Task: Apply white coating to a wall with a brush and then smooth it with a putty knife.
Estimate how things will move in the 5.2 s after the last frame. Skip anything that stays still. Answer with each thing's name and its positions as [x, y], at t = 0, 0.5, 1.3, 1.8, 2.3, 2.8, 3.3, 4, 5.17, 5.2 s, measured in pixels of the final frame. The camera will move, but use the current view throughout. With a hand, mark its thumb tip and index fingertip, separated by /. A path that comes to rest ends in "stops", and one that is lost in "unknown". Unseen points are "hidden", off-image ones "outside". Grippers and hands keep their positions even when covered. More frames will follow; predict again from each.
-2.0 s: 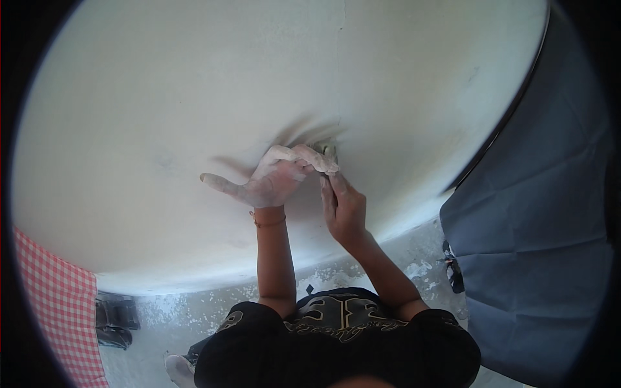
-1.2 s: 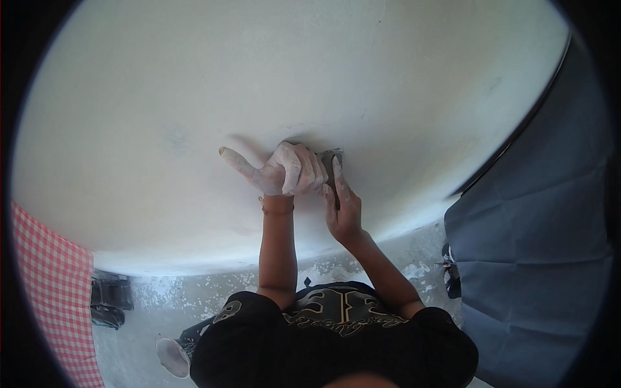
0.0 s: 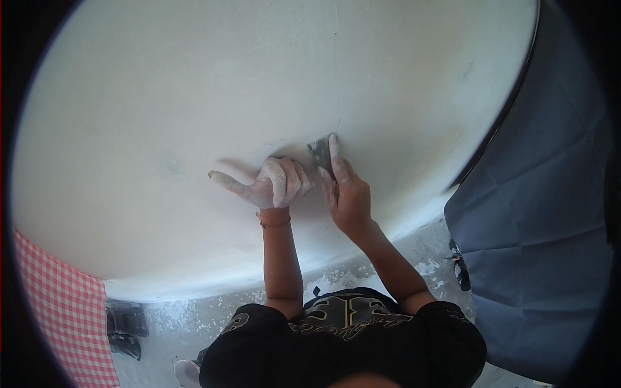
metal putty knife: [325, 160] [340, 160] [373, 97] [367, 96] [376, 122] [385, 137] [390, 136] [385, 105] stops
left hand: [208, 184]/[272, 198] [210, 171]/[279, 195] [226, 118]/[319, 145] [225, 138]/[319, 154] [227, 140]/[318, 157] [233, 143]/[321, 156] [237, 151]/[323, 159] [242, 153]/[329, 163] [250, 154]/[338, 168] [248, 155]/[336, 168]
right hand: [325, 171]/[333, 138] [340, 169]/[352, 138] [369, 113]/[386, 75] [364, 118]/[383, 77] [370, 141]/[387, 105] [379, 150]/[394, 119] [385, 144]/[400, 115] [380, 121]/[394, 87] [378, 135]/[388, 103] [377, 129]/[388, 96]

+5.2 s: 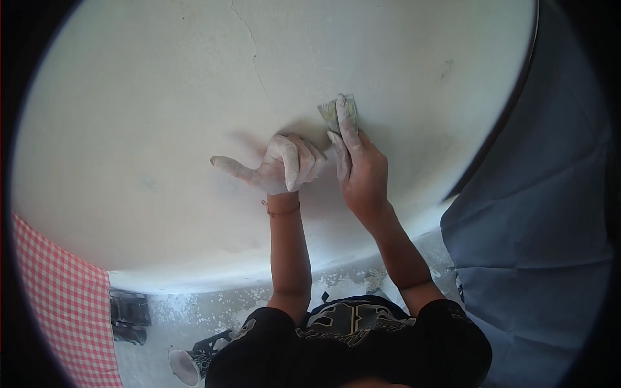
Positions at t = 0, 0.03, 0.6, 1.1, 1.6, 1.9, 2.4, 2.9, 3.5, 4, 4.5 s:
metal putty knife: [338, 118] [336, 115] [337, 152] [332, 151] [354, 142] [357, 143] [361, 148] [367, 131] [391, 110] [395, 101] [417, 101]
left hand: [202, 170]/[281, 182] [202, 171]/[280, 182] [215, 173]/[291, 184] [212, 170]/[288, 185] [212, 166]/[290, 183] [213, 170]/[288, 185] [216, 168]/[291, 182] [240, 145]/[320, 162] [266, 150]/[344, 165] [280, 126]/[367, 149] [305, 113]/[377, 141]
right hand: [336, 146]/[343, 110] [334, 140]/[341, 104] [335, 166]/[337, 134] [337, 161]/[343, 129] [349, 152]/[360, 119] [354, 152]/[363, 121] [359, 154]/[369, 125] [365, 141]/[375, 109] [386, 128]/[394, 99] [394, 128]/[402, 94] [408, 119]/[423, 91]

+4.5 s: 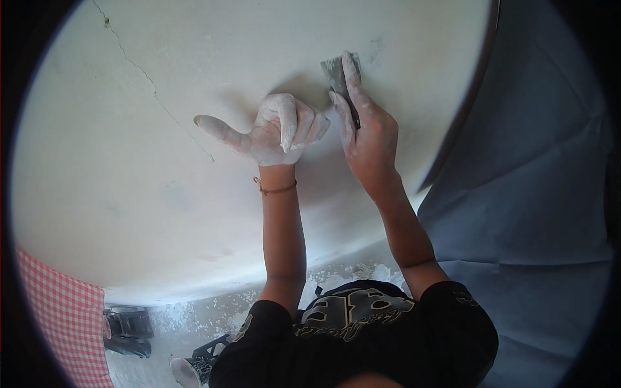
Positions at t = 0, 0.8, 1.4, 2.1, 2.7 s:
metal putty knife: [342, 82] [343, 111] [314, 143] [141, 262] [134, 374]
left hand: [186, 135]/[276, 148] [223, 156]/[306, 167] [268, 158]/[275, 151] [143, 302]/[122, 290] outside
right hand: [334, 107]/[346, 68] [343, 134]/[346, 97] [320, 164]/[311, 123] [161, 268]/[132, 256] [146, 368]/[126, 372]

